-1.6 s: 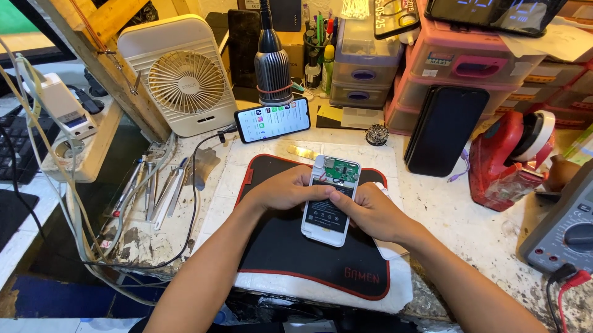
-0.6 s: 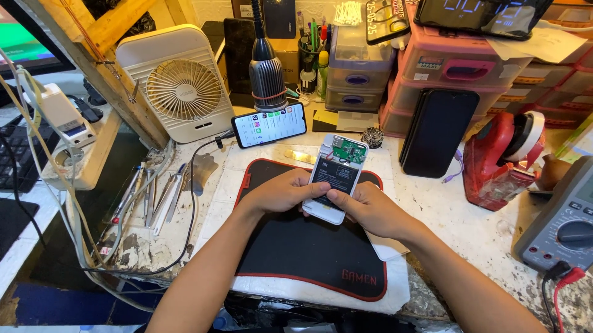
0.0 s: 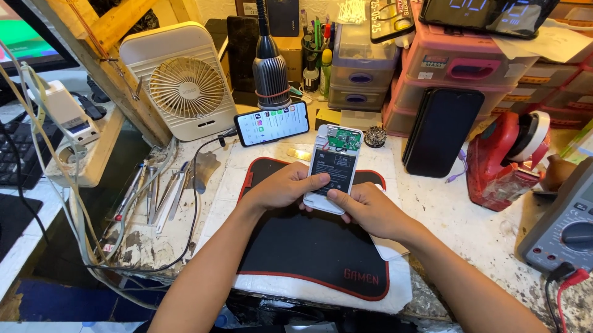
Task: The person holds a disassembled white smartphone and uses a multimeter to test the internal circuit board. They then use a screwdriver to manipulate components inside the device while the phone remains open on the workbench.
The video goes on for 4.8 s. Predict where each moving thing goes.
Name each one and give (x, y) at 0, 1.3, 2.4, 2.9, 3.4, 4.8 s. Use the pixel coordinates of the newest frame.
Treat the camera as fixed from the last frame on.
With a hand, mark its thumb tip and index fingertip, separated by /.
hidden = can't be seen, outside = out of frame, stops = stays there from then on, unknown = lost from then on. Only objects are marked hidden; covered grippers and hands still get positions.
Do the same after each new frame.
disassembled white smartphone: (333, 169) (326, 187) (335, 187) (334, 192) (333, 190) (328, 168)
left hand: (326, 178)/(328, 198) (325, 176)/(335, 176) (328, 183)/(338, 185) (327, 183)/(337, 186) (325, 182)/(338, 187) (325, 178)/(336, 171)
right hand: (329, 187)/(343, 220) (329, 191)/(321, 181) (342, 181)/(330, 178) (334, 182)/(323, 189) (340, 185)/(328, 193) (337, 182)/(327, 186)

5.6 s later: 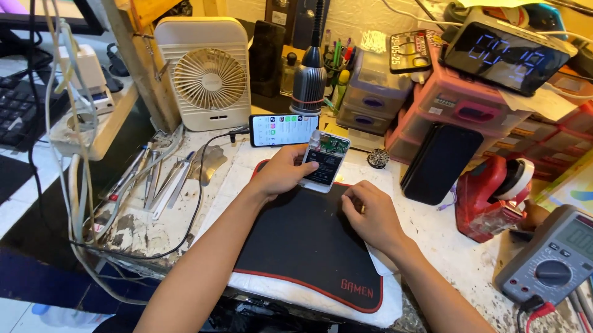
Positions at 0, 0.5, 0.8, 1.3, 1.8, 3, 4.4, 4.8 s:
disassembled white smartphone: (322, 162) (322, 161) (321, 161) (322, 161) (321, 162) (341, 186) (342, 192) (342, 192)
left hand: (319, 163)/(324, 154) (320, 161)/(323, 152) (321, 161)/(323, 152) (321, 161)/(323, 153) (320, 161)/(322, 154) (338, 187)/(346, 177) (341, 193)/(348, 189) (343, 195)/(348, 192)
right hand: (344, 196)/(345, 202) (342, 204)/(342, 206) (345, 204)/(344, 205) (355, 206)/(353, 200) (357, 213)/(355, 200) (343, 193)/(347, 200) (334, 205)/(337, 213) (334, 204)/(344, 220)

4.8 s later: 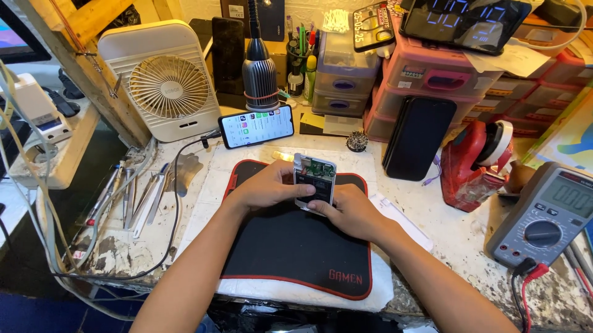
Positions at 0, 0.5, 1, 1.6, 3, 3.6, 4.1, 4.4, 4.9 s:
disassembled white smartphone: (315, 183) (331, 167) (331, 165) (330, 165) (322, 160) stops
left hand: (315, 187)/(322, 182) (315, 185)/(319, 191) (316, 178)/(318, 186) (311, 192)/(319, 194) (304, 178)/(314, 181) stops
right hand: (307, 198)/(321, 212) (320, 176)/(327, 196) (332, 168)/(332, 191) (338, 161)/(322, 185) (379, 151)/(413, 125) (364, 181)/(398, 156) (365, 179)/(398, 156) stops

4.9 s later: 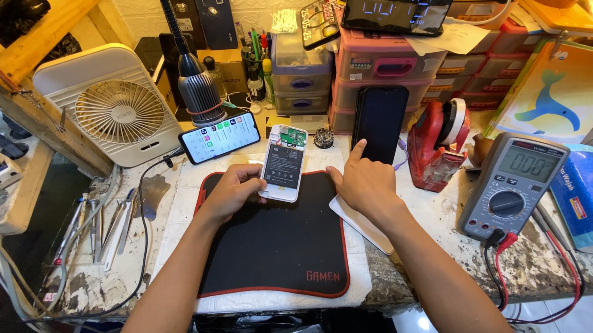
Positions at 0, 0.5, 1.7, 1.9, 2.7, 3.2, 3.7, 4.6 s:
disassembled white smartphone: (284, 164) (283, 164) (283, 164) (284, 164) (283, 165) (284, 165) (284, 165) (284, 200)
left hand: (268, 181)/(280, 181) (269, 182)/(278, 182) (269, 181)/(281, 181) (268, 181)/(280, 181) (267, 182)/(280, 181) (269, 181)/(280, 181) (268, 183)/(279, 183) (261, 202)/(267, 211)
right hand: (331, 169)/(362, 145) (333, 171)/(363, 147) (332, 174)/(365, 147) (332, 173)/(365, 147) (331, 172)/(364, 147) (332, 174)/(364, 147) (332, 176)/(363, 147) (341, 150)/(377, 118)

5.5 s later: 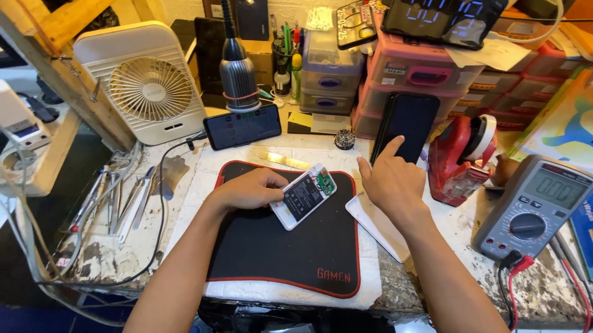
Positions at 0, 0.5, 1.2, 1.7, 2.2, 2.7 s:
left hand: (283, 197)/(286, 207) (285, 195)/(283, 205) (277, 178)/(278, 180) (273, 170)/(273, 177) (262, 164)/(261, 148) (240, 160)/(244, 131)
right hand: (361, 162)/(400, 141) (335, 161)/(362, 119) (302, 202)/(295, 184) (300, 205)/(293, 189) (300, 207)/(294, 190) (298, 211)/(290, 190)

